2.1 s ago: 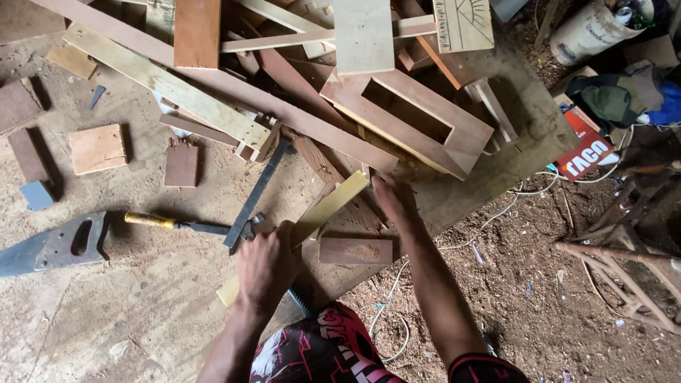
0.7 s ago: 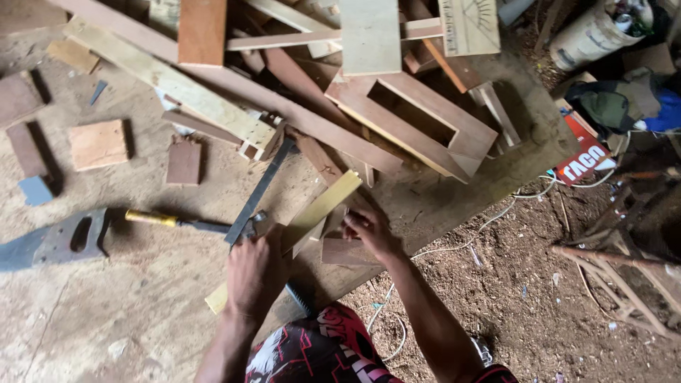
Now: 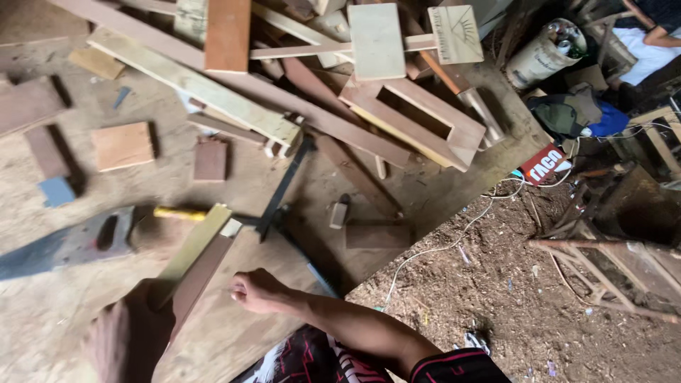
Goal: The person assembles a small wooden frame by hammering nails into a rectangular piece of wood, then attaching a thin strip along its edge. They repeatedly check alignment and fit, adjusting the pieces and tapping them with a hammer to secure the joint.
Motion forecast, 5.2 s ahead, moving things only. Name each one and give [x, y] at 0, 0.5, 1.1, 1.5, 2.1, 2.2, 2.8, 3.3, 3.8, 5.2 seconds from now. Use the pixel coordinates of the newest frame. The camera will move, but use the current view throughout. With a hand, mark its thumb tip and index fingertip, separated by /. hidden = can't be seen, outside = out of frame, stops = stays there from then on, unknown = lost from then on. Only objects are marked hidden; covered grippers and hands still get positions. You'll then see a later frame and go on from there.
pale yellow wooden strip: [179, 268] [131, 329] [148, 317] [144, 318] [154, 309] [155, 310] [151, 302] [134, 310] [155, 308] [135, 326]
brown wooden strip with white end block: [196, 282] [147, 318] [71, 374] outside outside outside [71, 379] outside [71, 382] [70, 380]
left hand: [168, 293]/[162, 287] [140, 321]/[141, 318] [129, 354]/[94, 316] outside [97, 370]/[85, 340] [97, 370]/[86, 341] [84, 370]/[64, 340] [65, 379]/[22, 352] outside [128, 341]/[125, 328]
right hand: [236, 291]/[237, 285] [129, 342]/[101, 318] [167, 304]/[154, 304] [163, 319]/[150, 295] [168, 315]/[152, 294] [170, 317]/[152, 294] [170, 306]/[156, 287] [169, 304]/[150, 282] [167, 310]/[152, 292] [160, 312]/[145, 295]

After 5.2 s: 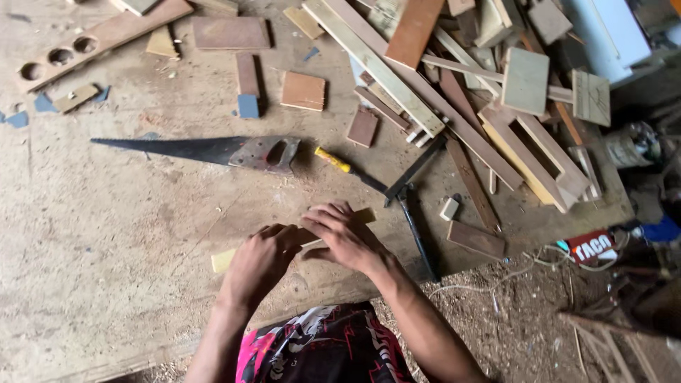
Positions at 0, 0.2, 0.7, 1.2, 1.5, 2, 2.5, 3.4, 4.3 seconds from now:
pale yellow wooden strip: [295, 238] [294, 237] [302, 238] [298, 242] [301, 243] [306, 250] [292, 238] [253, 248] [256, 248]
brown wooden strip with white end block: [305, 246] [301, 246] [304, 246] [298, 249] [300, 252] [271, 254] stops
steel ruler: [415, 167] [415, 167] [415, 167] [424, 165] [422, 166] [413, 200] [393, 201] [354, 198] [323, 200]
left hand: [294, 246]/[291, 236] [296, 245]/[296, 232] [302, 248]/[297, 227] [300, 253]/[295, 230] [303, 254]/[299, 231] [299, 263]/[303, 245] [284, 254]/[287, 234] [252, 262]/[251, 246] [257, 257]/[249, 243]
right hand: [311, 236]/[303, 219] [394, 211]/[382, 191] [358, 233]/[358, 233] [403, 180]/[411, 185] [398, 184]/[399, 186] [375, 217]/[373, 219] [362, 221]/[361, 221] [331, 220]/[330, 218] [315, 217]/[319, 219]

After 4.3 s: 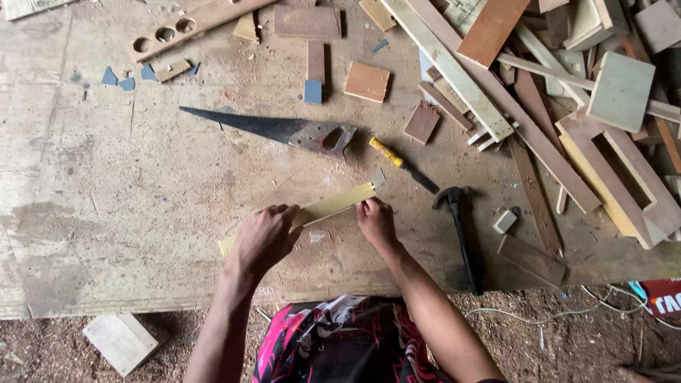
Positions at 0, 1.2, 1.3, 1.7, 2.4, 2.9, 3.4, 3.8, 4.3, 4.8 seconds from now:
steel ruler: [371, 184] [373, 179] [373, 177] [372, 177] [375, 179] [374, 177] [375, 177] [373, 175] stops

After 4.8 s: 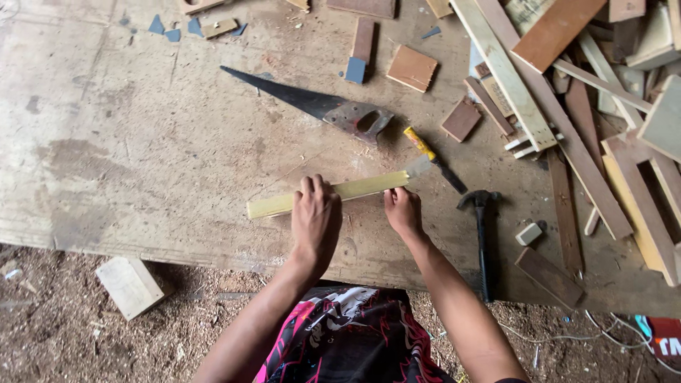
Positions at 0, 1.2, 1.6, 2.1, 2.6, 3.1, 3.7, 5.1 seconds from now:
brown wooden strip with white end block: [325, 204] [343, 202] [343, 203] [343, 203] stops
steel ruler: [412, 170] [481, 187] stops
left hand: [328, 201]/[321, 196] [326, 206]/[320, 193] [329, 205]/[322, 191] [330, 205]/[323, 194] [329, 203]/[323, 193] [329, 203]/[324, 194] [330, 203]/[323, 194] [335, 195]/[330, 183]
right hand: [388, 190]/[390, 191] [411, 205]/[412, 205] [391, 187]/[390, 184] [391, 185]/[392, 181] [389, 184]/[389, 182] [395, 182]/[391, 181] [390, 184]/[390, 180] [399, 179]/[400, 178]

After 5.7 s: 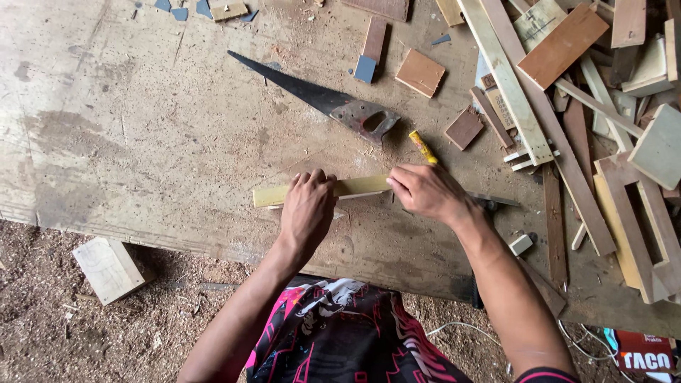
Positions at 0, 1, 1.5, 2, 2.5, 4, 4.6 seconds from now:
brown wooden strip with white end block: [337, 198] [328, 205] [320, 204] [316, 203] [300, 209] hidden hidden
left hand: [333, 194]/[331, 182] [300, 217]/[292, 165] [277, 216]/[280, 188] [278, 207]/[286, 191] [278, 211]/[283, 188] [275, 211]/[277, 199] [277, 210]/[276, 200]
right hand: [391, 180]/[402, 189] [355, 206]/[355, 206] [355, 214]/[354, 207] [354, 214]/[356, 205] [296, 195]/[298, 194] [286, 190]/[289, 190] [285, 191]/[292, 192]

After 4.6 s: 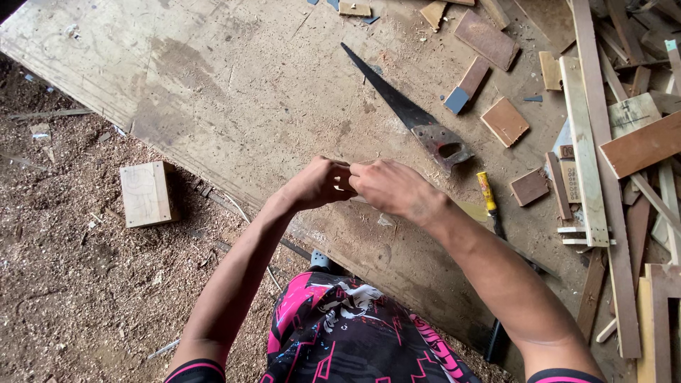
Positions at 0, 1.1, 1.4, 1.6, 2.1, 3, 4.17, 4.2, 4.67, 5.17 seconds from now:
pale yellow wooden strip: [420, 201] [398, 195] [389, 187] [424, 163] [425, 189] [422, 180] [380, 201] [382, 200] [385, 209] [402, 201]
brown wooden strip with white end block: hidden [386, 199] [386, 199] [386, 199] [386, 199] [386, 199] [391, 220] [393, 219] [396, 225] [408, 225]
steel ruler: [520, 253] [520, 253] [520, 253] [520, 253] [520, 253] [520, 253] [520, 253] [520, 253] [523, 271] [554, 261]
left hand: [348, 196]/[351, 187] [353, 192]/[357, 164] [353, 190]/[352, 152] [351, 182]/[349, 150] [353, 183]/[353, 150] [365, 179]/[375, 147] [337, 204]/[345, 192] [338, 204]/[345, 192] [345, 204]/[352, 199] [389, 215]/[397, 209]
right hand: [368, 181]/[371, 185] [365, 170]/[369, 173] [365, 164]/[369, 175] [379, 145]/[385, 155] [376, 160]/[379, 165] [405, 161]/[404, 165] [448, 259]/[442, 260] [448, 260]/[442, 261] [496, 266]/[500, 262] [521, 249]/[525, 245]

